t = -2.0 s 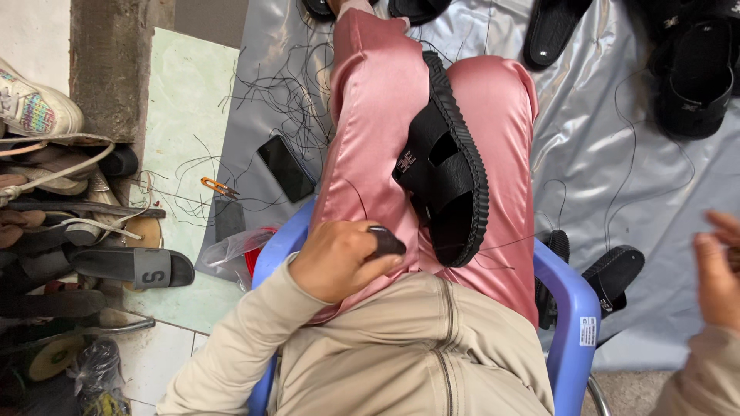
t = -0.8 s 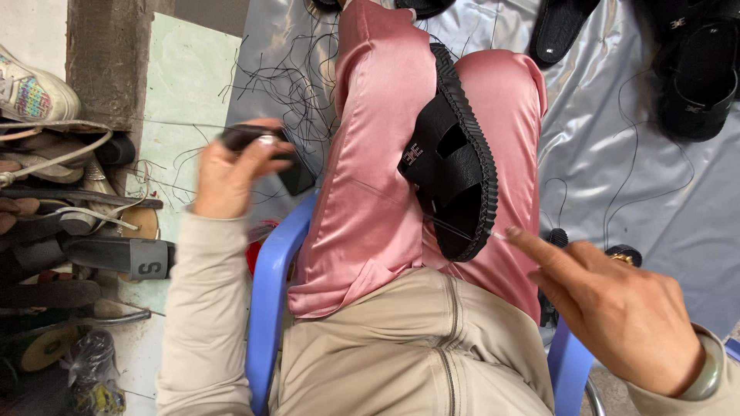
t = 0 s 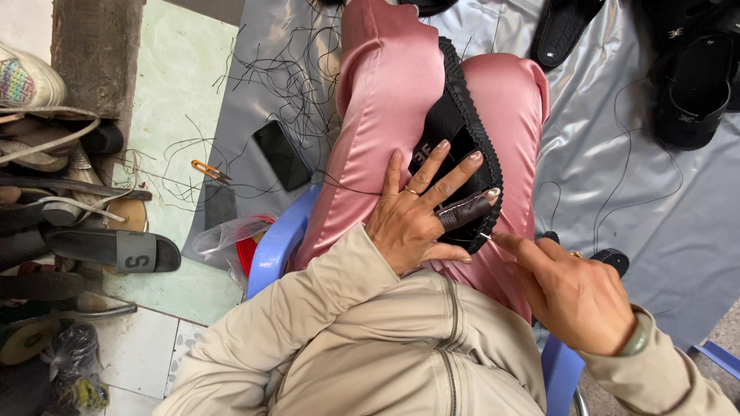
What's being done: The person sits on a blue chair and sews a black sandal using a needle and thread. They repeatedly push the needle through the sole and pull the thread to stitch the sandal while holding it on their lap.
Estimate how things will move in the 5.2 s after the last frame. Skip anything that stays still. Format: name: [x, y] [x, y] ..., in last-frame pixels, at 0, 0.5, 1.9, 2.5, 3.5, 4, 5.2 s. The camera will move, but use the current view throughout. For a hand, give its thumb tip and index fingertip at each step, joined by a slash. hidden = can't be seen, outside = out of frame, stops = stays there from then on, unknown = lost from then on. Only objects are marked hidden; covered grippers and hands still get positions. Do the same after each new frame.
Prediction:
black slide sandal: [462, 144] [468, 163] [468, 163] [466, 160] [463, 155] stops
wooden-handled sewing needle: [490, 238] [497, 248] [559, 285] hidden [607, 288] [501, 242] [489, 232]
black sewing thread: [349, 188] [369, 203] [501, 254] [552, 233] [513, 253] [378, 216] [346, 212]
left hand: [466, 262]/[494, 198] [459, 311]/[451, 279] [448, 236]/[440, 218] [450, 248]/[457, 226] [461, 215]/[481, 196] [232, 158]/[220, 135] [475, 259]/[461, 207]
right hand: [515, 279]/[501, 234] [514, 265]/[513, 257] [531, 270]/[529, 274] [712, 252]/[699, 240] [599, 269]/[586, 294] [543, 272]/[509, 231] [505, 266]/[502, 227]

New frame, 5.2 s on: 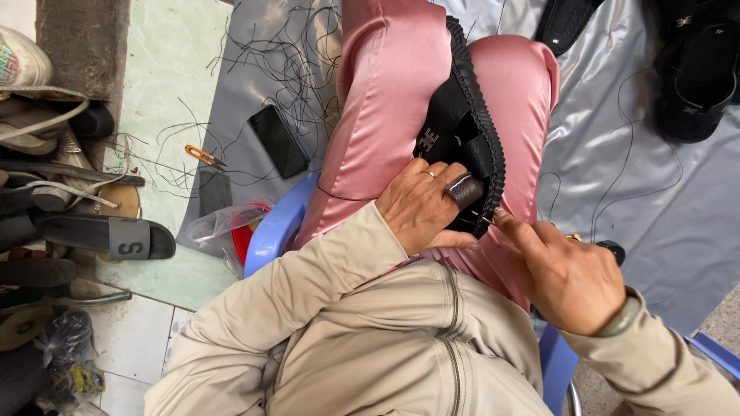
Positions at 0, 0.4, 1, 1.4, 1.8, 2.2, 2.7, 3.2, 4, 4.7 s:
wooden-handled sewing needle: [490, 222] [482, 238] [486, 238] [614, 327] [570, 305] [525, 282] [531, 281] [617, 280] [535, 299] [500, 239]
black sewing thread: [345, 198] [447, 235] [457, 241] [531, 264] [446, 218] [486, 235] [475, 229] [501, 236] [425, 205] [383, 200]
left hand: [475, 248]/[463, 195] [450, 288]/[457, 258] [458, 259]/[485, 201] [472, 241]/[488, 218] [361, 163]/[341, 126] [452, 232]/[443, 232] [458, 252]/[447, 242] [440, 217]/[468, 195] [323, 69]/[325, 101] [263, 144]/[232, 116]
right hand: [505, 256]/[504, 216] [503, 262]/[499, 234] [502, 260]/[494, 227] [610, 330]/[601, 274] [535, 277]/[535, 280] [530, 247]/[517, 259] [513, 265]/[494, 248] [593, 269]/[603, 225] [565, 249]/[563, 278] [540, 273]/[515, 230]

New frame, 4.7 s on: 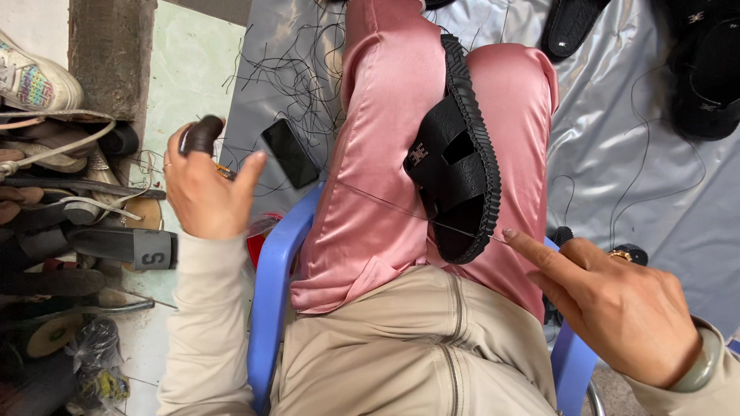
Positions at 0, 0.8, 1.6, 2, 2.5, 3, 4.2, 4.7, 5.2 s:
black slide sandal: [456, 153] [463, 139] [462, 147] [465, 145] [461, 150] stops
wooden-handled sewing needle: [502, 242] [487, 226] [486, 232] [624, 295] [562, 270] [534, 270] [732, 224] [573, 236] [564, 255]
black sewing thread: [387, 206] [356, 178] [364, 205] [543, 252] [471, 225] [483, 230] [562, 215] [480, 229] [437, 211]
left hand: [268, 156]/[239, 131] [471, 253]/[457, 202] [461, 247]/[475, 194] [479, 238]/[497, 205] [394, 186]/[355, 165] [451, 237]/[425, 234] [451, 238]/[452, 215] [391, 188]/[382, 181] [391, 132]/[388, 138]
right hand: [543, 275]/[515, 232] [500, 260]/[499, 228] [508, 256]/[497, 221] [608, 311]/[594, 244] [531, 261]/[532, 269] [521, 251]/[516, 256] [695, 206]/[724, 179] [541, 224]/[543, 225] [570, 225]/[561, 257]

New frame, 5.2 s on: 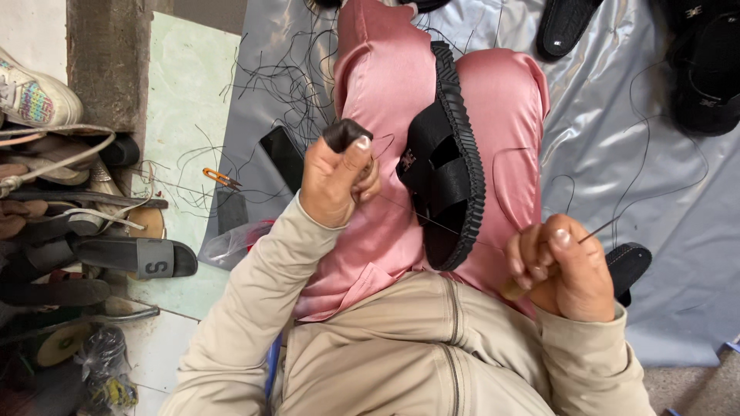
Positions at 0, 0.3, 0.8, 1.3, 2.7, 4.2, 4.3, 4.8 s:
black slide sandal: [445, 159] [445, 159] [445, 159] [453, 144] [446, 162] stops
wooden-handled sewing needle: [549, 263] [612, 273] [488, 235] [480, 229] [544, 282] [553, 274] [522, 288] [514, 301]
black sewing thread: [425, 218] [508, 244] [374, 217] [334, 208] [504, 260] [486, 258] [477, 262] [480, 269]
left hand: [374, 144]/[372, 150] [459, 221]/[467, 186] [305, 173]/[293, 152] [461, 255]/[432, 212] [455, 257]/[446, 243] [415, 246]/[400, 216] [435, 267]/[430, 232] [438, 274]/[441, 232]
right hand: [554, 234]/[546, 265] [566, 250]/[553, 272] [535, 269]/[497, 232] [517, 267]/[490, 228] [556, 299]/[524, 243] [519, 265]/[514, 251] [482, 289]/[490, 271] [505, 308]/[468, 266]

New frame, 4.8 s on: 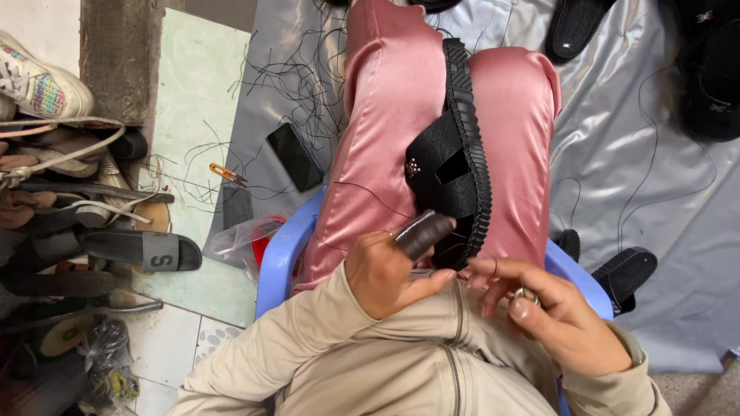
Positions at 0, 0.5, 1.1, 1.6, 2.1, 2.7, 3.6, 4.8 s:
wooden-handled sewing needle: [523, 297] [664, 274] [573, 263] [601, 296] [492, 240] [490, 240] [489, 239] [568, 295]
black sewing thread: [488, 266] [512, 237] [445, 234] [517, 259] [389, 223] [370, 216] [350, 210] [481, 243]
left hand: [446, 269]/[450, 226] [415, 241]/[412, 218] [281, 131]/[294, 158] [463, 256]/[478, 216] [332, 197]/[321, 180] [451, 300]/[455, 245] [446, 263]/[455, 245] [390, 206]/[400, 187]
right hand: [514, 303]/[476, 262] [614, 258]/[626, 221] [581, 248]/[560, 277] [569, 272]/[564, 299] [533, 277]/[499, 231] [534, 278]/[491, 235] [489, 263]/[494, 218] [570, 289]/[549, 290]

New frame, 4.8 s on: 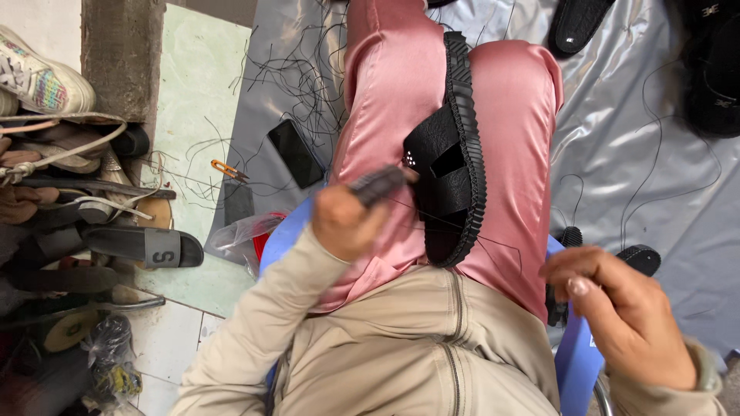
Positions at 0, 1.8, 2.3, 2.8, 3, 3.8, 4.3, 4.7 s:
wooden-handled sewing needle: [567, 289] [601, 258] [494, 230] [484, 229] [481, 231] [487, 226] stops
black sewing thread: [480, 237] [494, 231] [385, 209] [370, 222] [370, 222] [379, 188] stops
left hand: [388, 200]/[398, 180] [397, 174]/[388, 171] [274, 165]/[267, 150] [457, 291]/[454, 244] [453, 285]/[432, 265] [442, 284]/[445, 274] [447, 235]/[456, 192] [449, 244]/[463, 197]
right hand: [569, 282]/[548, 284] [575, 233]/[568, 261] [541, 263]/[500, 221] [531, 261]/[492, 224] [505, 250]/[494, 229] [504, 248]/[506, 237] [505, 238]/[490, 210] [520, 249]/[494, 209]

